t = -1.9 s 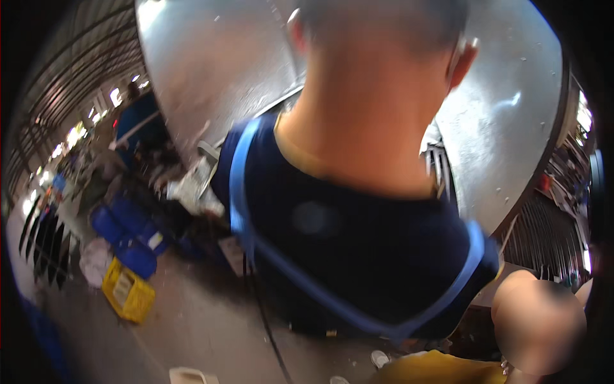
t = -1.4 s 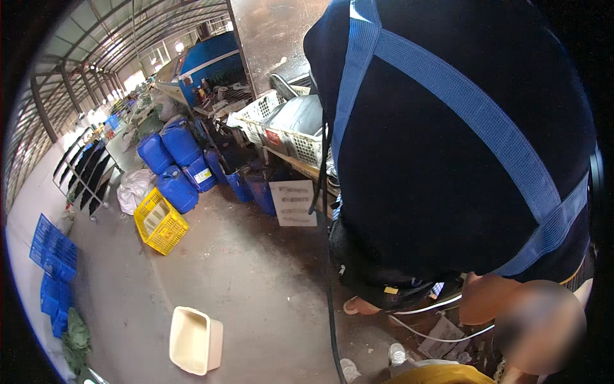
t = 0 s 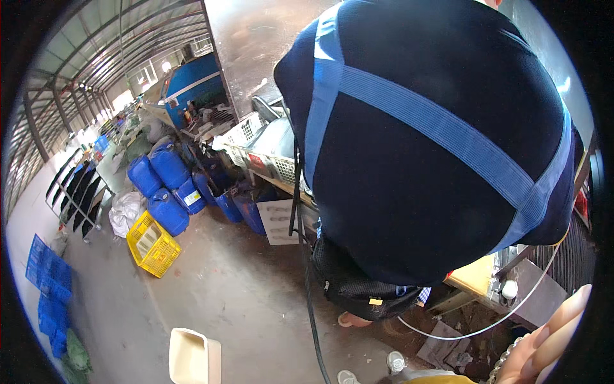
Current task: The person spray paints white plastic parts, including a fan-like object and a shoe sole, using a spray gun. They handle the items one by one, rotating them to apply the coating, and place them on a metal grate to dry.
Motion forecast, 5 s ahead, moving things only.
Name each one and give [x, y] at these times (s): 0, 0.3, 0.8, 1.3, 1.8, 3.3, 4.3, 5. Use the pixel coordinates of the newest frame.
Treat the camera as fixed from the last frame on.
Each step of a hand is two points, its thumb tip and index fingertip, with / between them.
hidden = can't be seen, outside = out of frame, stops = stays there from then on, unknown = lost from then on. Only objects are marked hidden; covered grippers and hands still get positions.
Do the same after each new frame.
metal spray gun: hidden hidden hidden hidden hidden [500, 113] [489, 106] [486, 105]

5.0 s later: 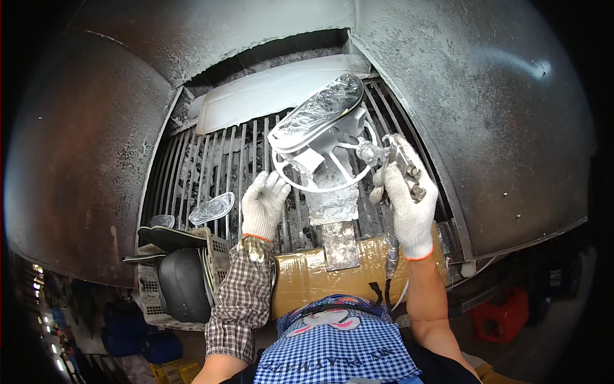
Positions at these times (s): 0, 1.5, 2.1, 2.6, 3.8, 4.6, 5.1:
metal spray gun: [390, 159] [411, 167] [439, 163] [431, 178] [403, 192] [438, 170] [432, 207]
film-masked shoe sole: [318, 112] [322, 111] [325, 114] [326, 117] [313, 123] [310, 117] [305, 116]
left hand: [261, 179]/[267, 175] [290, 194]/[298, 182] [272, 188]/[279, 181] [295, 196]/[300, 186] [276, 192]/[280, 184] [283, 192]/[294, 178] [320, 181]/[319, 173]
right hand: [387, 171]/[391, 143] [410, 178]/[414, 149] [437, 168]/[441, 142] [433, 187]/[435, 157] [402, 204]/[402, 170] [438, 174]/[445, 148] [434, 214]/[441, 190]

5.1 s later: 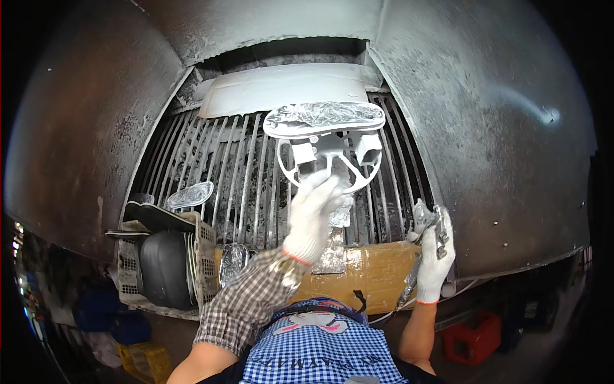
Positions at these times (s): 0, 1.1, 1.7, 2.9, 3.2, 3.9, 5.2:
metal spray gun: [428, 224] [405, 242] [400, 243] [393, 252] [392, 257] [362, 261] [382, 263]
film-masked shoe sole: [324, 118] [202, 152] [240, 194] stops
film-masked shoe sole: [233, 263] [233, 263] [233, 263] [240, 282] [239, 277] [351, 236] [335, 118]
left hand: [327, 183]/[326, 175] [220, 143]/[221, 138] [249, 192]/[256, 195] [239, 257]/[238, 242] [234, 258]/[228, 245] [294, 245]/[302, 228] [270, 105]/[274, 96]
right hand: [429, 231]/[438, 209] [408, 246]/[416, 226] [404, 249]/[411, 229] [394, 258]/[398, 239] [387, 262]/[394, 244] [355, 269]/[367, 238] [376, 272]/[383, 246]

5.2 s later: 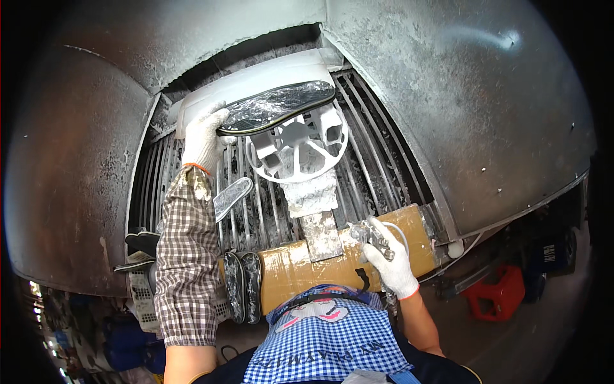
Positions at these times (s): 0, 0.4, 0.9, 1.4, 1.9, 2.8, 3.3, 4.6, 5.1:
metal spray gun: [370, 238] [374, 238] [369, 217] [291, 167] [321, 147] [349, 145] [380, 130] [401, 159] [391, 161]
film-masked shoe sole: [274, 107] [272, 108] [268, 108] [268, 108] [268, 108] [272, 109] [275, 107] [287, 105] [287, 106]
left hand: [223, 112]/[226, 102] [229, 109]/[228, 104] [223, 138]/[216, 134] [291, 186]/[299, 177] [296, 186]/[301, 174] [295, 187]/[301, 177] [286, 188]/[292, 180] [285, 191]/[293, 180] [263, 190]/[273, 178]
right hand: [365, 248]/[369, 221] [367, 246]/[372, 220] [363, 228]/[369, 198] [288, 189]/[290, 146] [320, 160]/[324, 126] [346, 157]/[350, 130] [374, 134]/[379, 111] [404, 165]/[403, 138] [392, 170]/[393, 139]

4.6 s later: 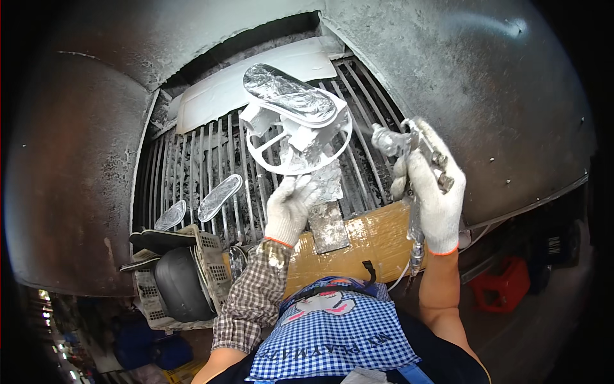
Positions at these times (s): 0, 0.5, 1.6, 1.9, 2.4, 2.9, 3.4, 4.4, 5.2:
metal spray gun: [411, 149] [400, 151] [385, 130] [344, 150] [362, 130] [393, 127] [393, 137] [423, 149] [398, 166]
left hand: [290, 182]/[298, 171] [267, 182]/[277, 170] [235, 163]/[243, 160] [261, 176]/[270, 171] [257, 176]/[277, 167] [244, 174]/[262, 167] [237, 173]/[253, 165] [265, 174]/[279, 168] [236, 166]/[245, 166]
right hand: [414, 156]/[412, 128] [401, 161]/[401, 129] [381, 141]/[384, 113] [340, 166]/[339, 134] [357, 140]/[360, 113] [390, 135]/[394, 110] [390, 150]/[395, 118] [425, 157]/[425, 124] [407, 175]/[404, 138]

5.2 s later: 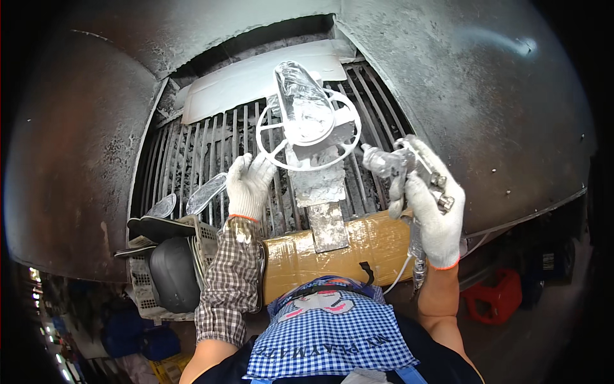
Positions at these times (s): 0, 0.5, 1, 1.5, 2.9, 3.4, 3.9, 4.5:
metal spray gun: [403, 166] [372, 144] [374, 122] [427, 142] [424, 189] [422, 191] [383, 176] [341, 130]
film-masked shoe sole: [304, 102] [291, 101] [288, 97] [294, 94] [298, 94] [304, 91] stops
left hand: [240, 158]/[249, 159] [255, 169]/[262, 168] [273, 172]/[289, 168] [245, 166]/[258, 164] [253, 165]/[281, 157] [240, 158]/[267, 153] [239, 159]/[262, 154] [239, 160]/[262, 155]
right hand: [411, 175]/[410, 140] [374, 152]/[374, 124] [374, 127]/[377, 103] [427, 144]/[434, 123] [423, 196]/[435, 175] [425, 199]/[433, 177] [384, 187]/[387, 156] [342, 141]/[345, 111]

